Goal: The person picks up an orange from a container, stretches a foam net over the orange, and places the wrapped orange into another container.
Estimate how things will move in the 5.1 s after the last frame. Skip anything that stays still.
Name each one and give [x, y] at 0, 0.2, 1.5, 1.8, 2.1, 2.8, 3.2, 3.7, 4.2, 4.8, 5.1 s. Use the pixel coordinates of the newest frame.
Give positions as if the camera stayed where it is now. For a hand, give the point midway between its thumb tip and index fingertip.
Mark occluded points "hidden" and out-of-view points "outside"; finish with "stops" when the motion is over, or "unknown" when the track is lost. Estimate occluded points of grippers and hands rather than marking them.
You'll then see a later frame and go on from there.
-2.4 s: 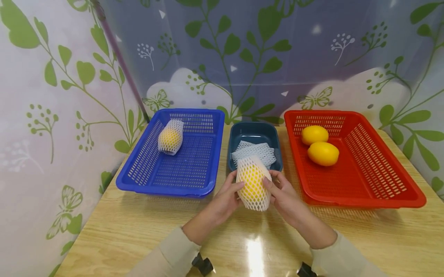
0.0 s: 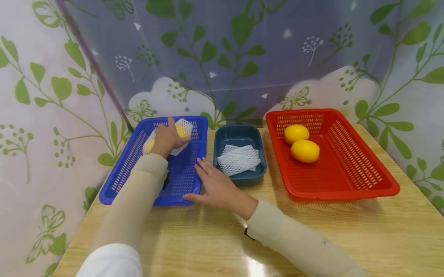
orange wrapped in white foam net: [182, 134] [184, 137] [186, 143] [187, 142] [188, 145] [180, 144] stops
left hand: [182, 129] [183, 132] [186, 136] [188, 133] [189, 125] [220, 112] [262, 130] [293, 168] [299, 176] [297, 185] [297, 186]

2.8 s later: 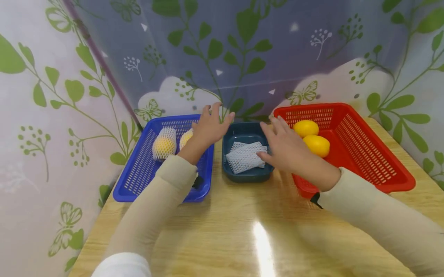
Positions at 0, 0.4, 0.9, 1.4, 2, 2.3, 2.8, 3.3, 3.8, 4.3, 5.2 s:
yellow orange: [316, 146] [316, 146] [316, 146] [314, 148] [314, 149] [312, 150] [313, 150] [314, 145] [304, 130] [283, 133] [257, 166]
left hand: [227, 109] [271, 126] [303, 164] [308, 172] [307, 181] [307, 182] [307, 183] [308, 183] [294, 164] [263, 137] [255, 159]
right hand: [259, 139] [287, 128] [301, 135] [299, 143] [299, 145] [300, 146] [301, 145] [303, 141] [297, 128] [278, 132] [258, 165]

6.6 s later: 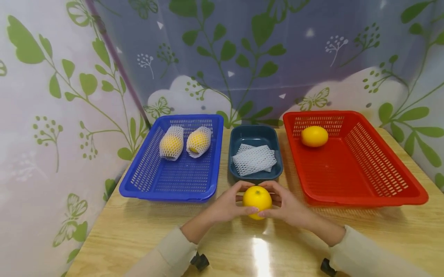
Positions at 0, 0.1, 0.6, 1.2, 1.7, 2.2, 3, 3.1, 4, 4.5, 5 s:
right hand: [256, 195] [256, 196] [256, 200] [259, 183] [255, 151] [254, 137] [252, 151] [254, 153] [252, 148] [254, 144] [256, 145]

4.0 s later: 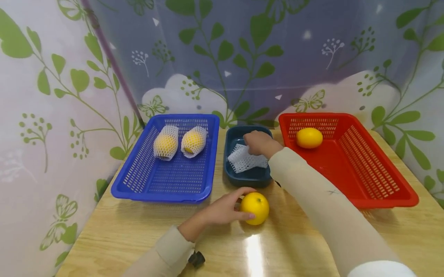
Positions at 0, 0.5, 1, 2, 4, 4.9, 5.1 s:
white foam net sleeve: [246, 158] [247, 155] [247, 158] [256, 164] [244, 186] [254, 198] [255, 203]
left hand: [254, 199] [253, 198] [252, 194] [239, 166] [239, 180] [244, 195] [243, 199]
right hand: [247, 149] [250, 145] [252, 146] [265, 154] [257, 178] [264, 190] [264, 194]

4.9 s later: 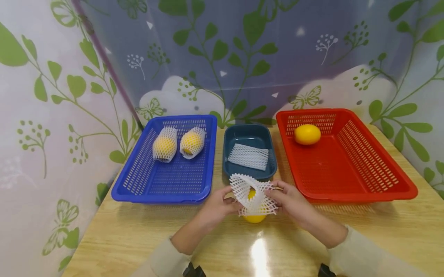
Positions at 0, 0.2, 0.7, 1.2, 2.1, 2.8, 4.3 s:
yellow orange: [255, 209] [255, 209] [255, 209] [253, 205] [254, 199] [253, 164] [249, 162]
white foam net sleeve: [253, 196] [255, 201] [257, 205] [253, 204] [255, 194] [253, 157] [252, 156]
left hand: [244, 193] [242, 198] [242, 198] [238, 197] [240, 189] [241, 154] [236, 153]
right hand: [263, 188] [263, 192] [266, 197] [264, 195] [262, 184] [262, 152] [259, 153]

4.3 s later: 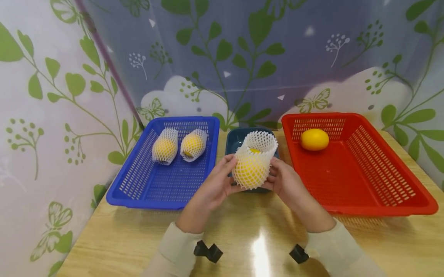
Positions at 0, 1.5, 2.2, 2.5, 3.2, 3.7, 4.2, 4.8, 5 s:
white foam net sleeve: [255, 161] [253, 171] [252, 168] [245, 170] [253, 165] stops

